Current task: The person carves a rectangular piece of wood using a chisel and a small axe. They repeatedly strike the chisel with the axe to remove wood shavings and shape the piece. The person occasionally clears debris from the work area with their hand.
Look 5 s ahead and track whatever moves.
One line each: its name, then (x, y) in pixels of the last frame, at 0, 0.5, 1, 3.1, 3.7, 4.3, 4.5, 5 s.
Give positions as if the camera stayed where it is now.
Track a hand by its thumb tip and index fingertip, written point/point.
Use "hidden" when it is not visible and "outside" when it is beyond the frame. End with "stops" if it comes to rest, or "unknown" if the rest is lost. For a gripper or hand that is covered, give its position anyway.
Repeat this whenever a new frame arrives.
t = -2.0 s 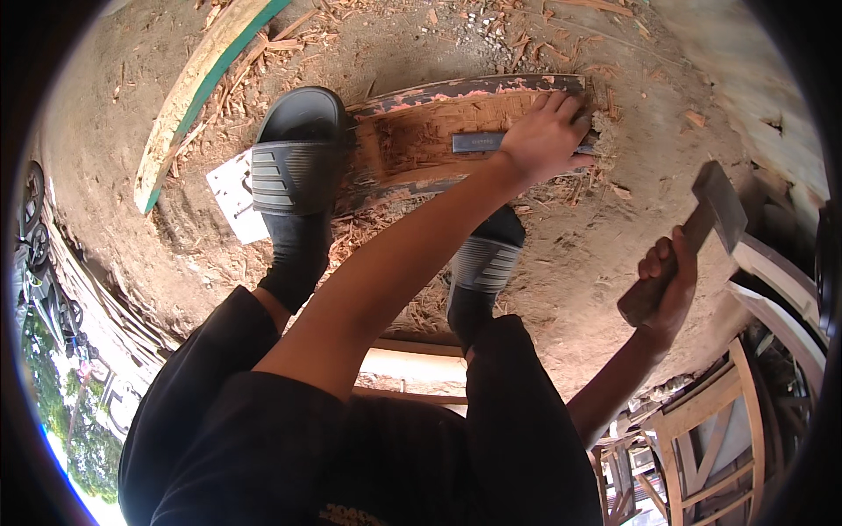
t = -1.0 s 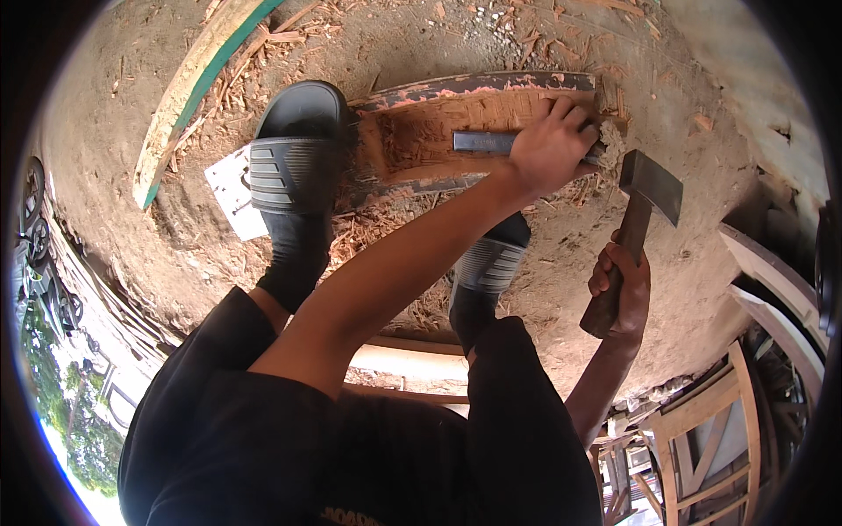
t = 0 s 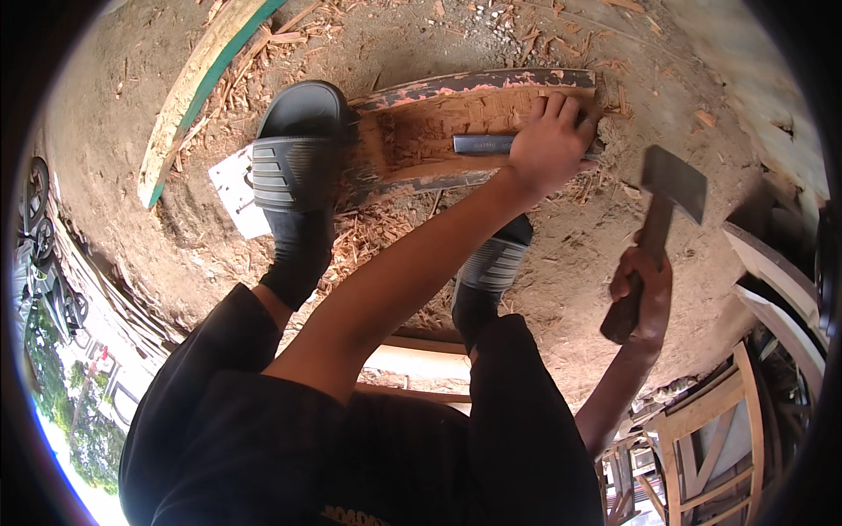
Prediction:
metal chisel with frayed handle: (531, 146) (528, 144) (519, 146) (503, 152) (499, 138) (494, 141) (495, 140) (488, 140)
small axe with wooden handle: (654, 234) (619, 223) (694, 240) (674, 243) (593, 234) (589, 200) (602, 209) (586, 205)
left hand: (585, 166)/(595, 115) (582, 165)/(588, 102) (566, 173)/(549, 82) (559, 176)/(538, 86) (566, 162)/(580, 87) (576, 167)/(555, 68) (575, 169)/(557, 67) (571, 167)/(549, 64)
right hand: (638, 250)/(639, 236) (593, 242)/(598, 233) (679, 240)/(677, 237) (690, 234)/(680, 240) (563, 249)/(566, 248) (574, 222)/(582, 215) (578, 234)/(584, 231) (555, 237)/(563, 227)

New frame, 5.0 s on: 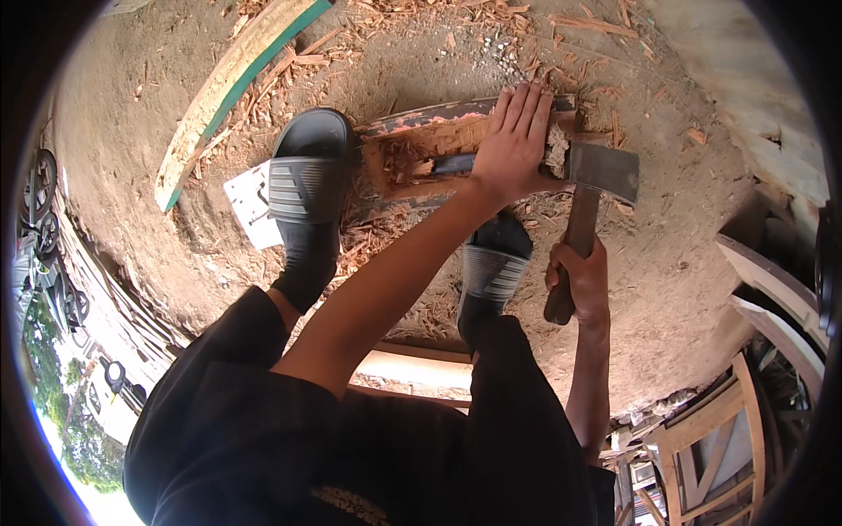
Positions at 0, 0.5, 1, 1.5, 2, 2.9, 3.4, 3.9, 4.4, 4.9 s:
metal chisel with frayed handle: (495, 162) (500, 161) (489, 160) (482, 160) (477, 161) (468, 164) (470, 155) (338, 164) (379, 147) (504, 145)
small axe with wooden handle: (583, 221) (695, 254) (710, 272) (604, 231) (562, 221) (549, 227) (587, 291) (582, 281) (583, 270) (578, 278)
left hand: (570, 187)/(550, 92) (572, 186)/(548, 92) (562, 183)/(538, 89) (541, 195)/(513, 102) unknown
right hand: (554, 250)/(562, 242) (668, 236)/(661, 241) (693, 258)/(689, 268) (579, 253)/(585, 255) (534, 255)/(542, 245) (521, 252)/(529, 249) (565, 291)/(565, 297) (561, 277)/(560, 282) (557, 271)/(557, 271) (553, 278)/(555, 281)

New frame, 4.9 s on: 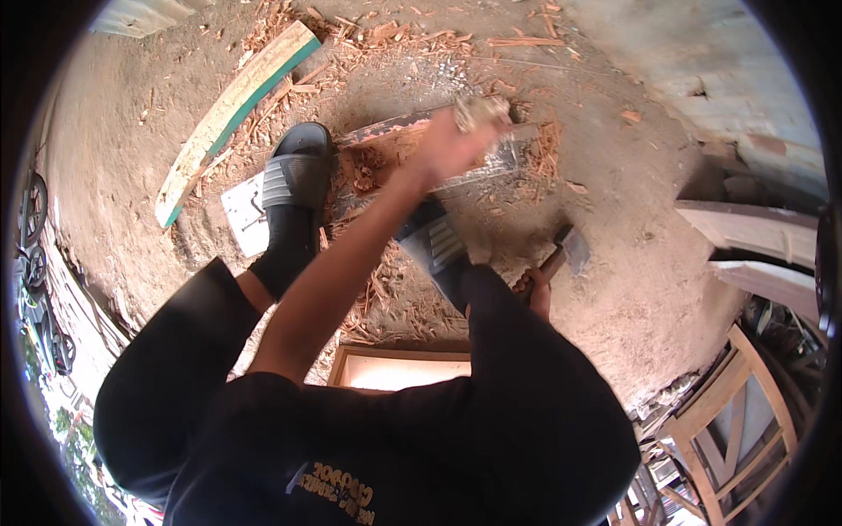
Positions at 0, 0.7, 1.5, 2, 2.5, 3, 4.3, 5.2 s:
metal chisel with frayed handle: (460, 129) (489, 164) (498, 164) (495, 163) (510, 161) (511, 162) (507, 163) (505, 162)
small axe with wooden handle: (553, 264) (556, 269) (556, 274) (556, 272) (558, 272) (558, 269) (598, 216) (707, 248)
left hand: (507, 114)/(499, 128) (560, 170)/(530, 153) (563, 168)/(538, 154) (543, 169)/(539, 138) (557, 173)/(554, 149) (556, 176)/(555, 147) (547, 165)/(547, 136) (545, 167)/(545, 128)
right hand: (529, 268)/(532, 271) (535, 273)/(540, 276) (536, 280)/(538, 277) (535, 277)/(538, 278) (538, 277)/(540, 279) (540, 276)/(541, 278) (575, 242)/(582, 238) (678, 239)/(676, 242)

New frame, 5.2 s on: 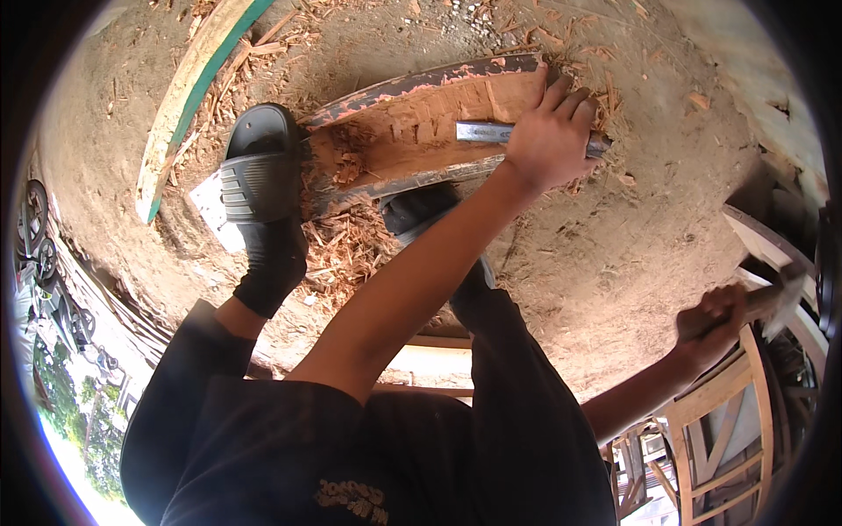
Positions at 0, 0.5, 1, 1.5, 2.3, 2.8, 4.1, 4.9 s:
metal chisel with frayed handle: (534, 137) (526, 134) (525, 130) (374, 70) (536, 140) (522, 135) (511, 133) (491, 132)
small axe with wooden handle: (750, 305) (654, 247) (621, 220) (565, 252) (566, 249) (564, 242) (594, 249) (632, 212)
left hand: (586, 150)/(593, 101) (580, 150)/(584, 102) (572, 146)/(577, 103) (430, 62)/(421, 53) (593, 181)/(576, 141) (570, 158)/(564, 128) (555, 147)/(570, 107) (545, 150)/(550, 117)
right hand: (724, 282)/(721, 282) (637, 265)/(639, 263) (578, 248)/(585, 249) (537, 270)/(539, 271) (541, 267)/(543, 271) (540, 268)/(543, 271) (573, 264)/(572, 265) (618, 226)/(606, 241)

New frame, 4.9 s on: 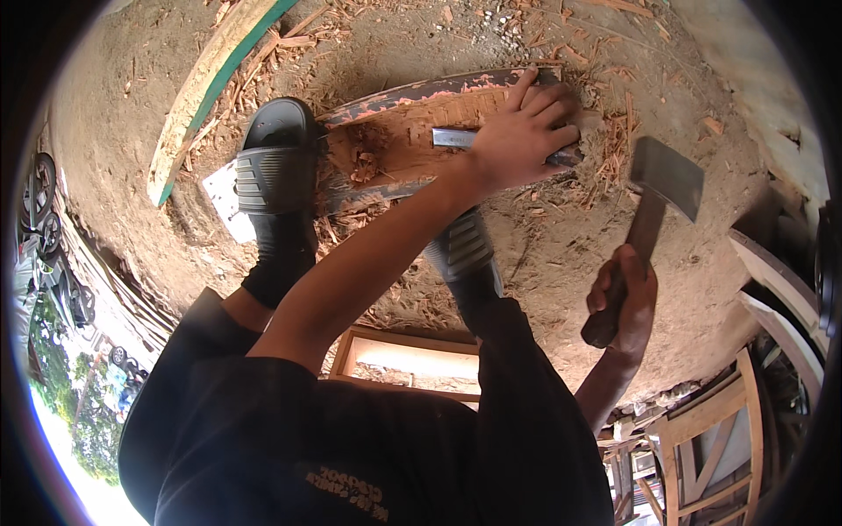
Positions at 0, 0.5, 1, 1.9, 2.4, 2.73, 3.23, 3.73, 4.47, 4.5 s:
metal chisel with frayed handle: (513, 145) (533, 151) (531, 145) (508, 137) (514, 140) (526, 148) (521, 147) (510, 144) (506, 149) (506, 151)
small axe with wooden handle: (643, 234) (682, 267) (647, 226) (604, 227) (666, 259) (643, 246) (625, 234) (683, 256) (646, 240) (646, 242)
left hand: (563, 166)/(571, 135) (585, 168)/(588, 137) (581, 164)/(583, 136) (569, 161)/(572, 83) (570, 159)/(582, 119) (579, 162)/(590, 117) (571, 158)/(582, 88) (563, 155)/(580, 111) (562, 170)/(556, 141) (562, 170)/(555, 141)
right hand: (630, 247)/(617, 260) (680, 276)/(660, 279) (633, 241)/(621, 256) (579, 249)/(579, 256) (650, 265)/(644, 268) (628, 258)/(621, 260) (604, 248)/(604, 256) (668, 260)/(662, 265) (621, 252)/(617, 258) (621, 253)/(617, 260)

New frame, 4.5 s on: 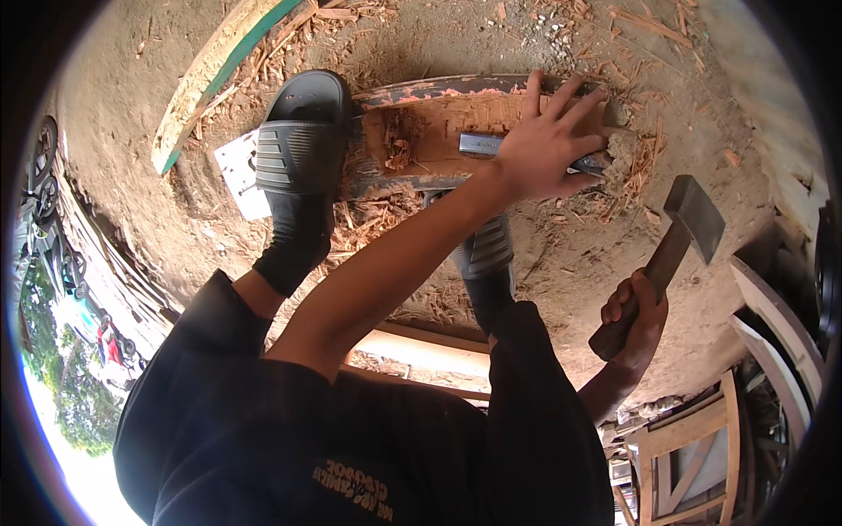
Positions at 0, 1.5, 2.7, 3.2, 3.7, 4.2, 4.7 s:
metal chisel with frayed handle: (539, 154) (531, 152) (443, 83) (438, 105) (437, 130) (409, 84) (52, 208)
small axe with wooden handle: (663, 262) (646, 257) (584, 248) (579, 246) (579, 245) (580, 230) (589, 206)
left hand: (591, 181)/(589, 152) (579, 176)/(586, 142) (437, 34)/(440, 34) (350, 48)/(382, 65) (386, 102)/(400, 121) (455, 32)/(454, 43) (212, 439)/(125, 132)
right hand: (640, 269)/(634, 275) (619, 273)/(615, 281) (563, 259)/(560, 264) (555, 256)/(552, 259) (555, 253)/(551, 257) (551, 239)/(546, 242) (512, 259)/(511, 259)

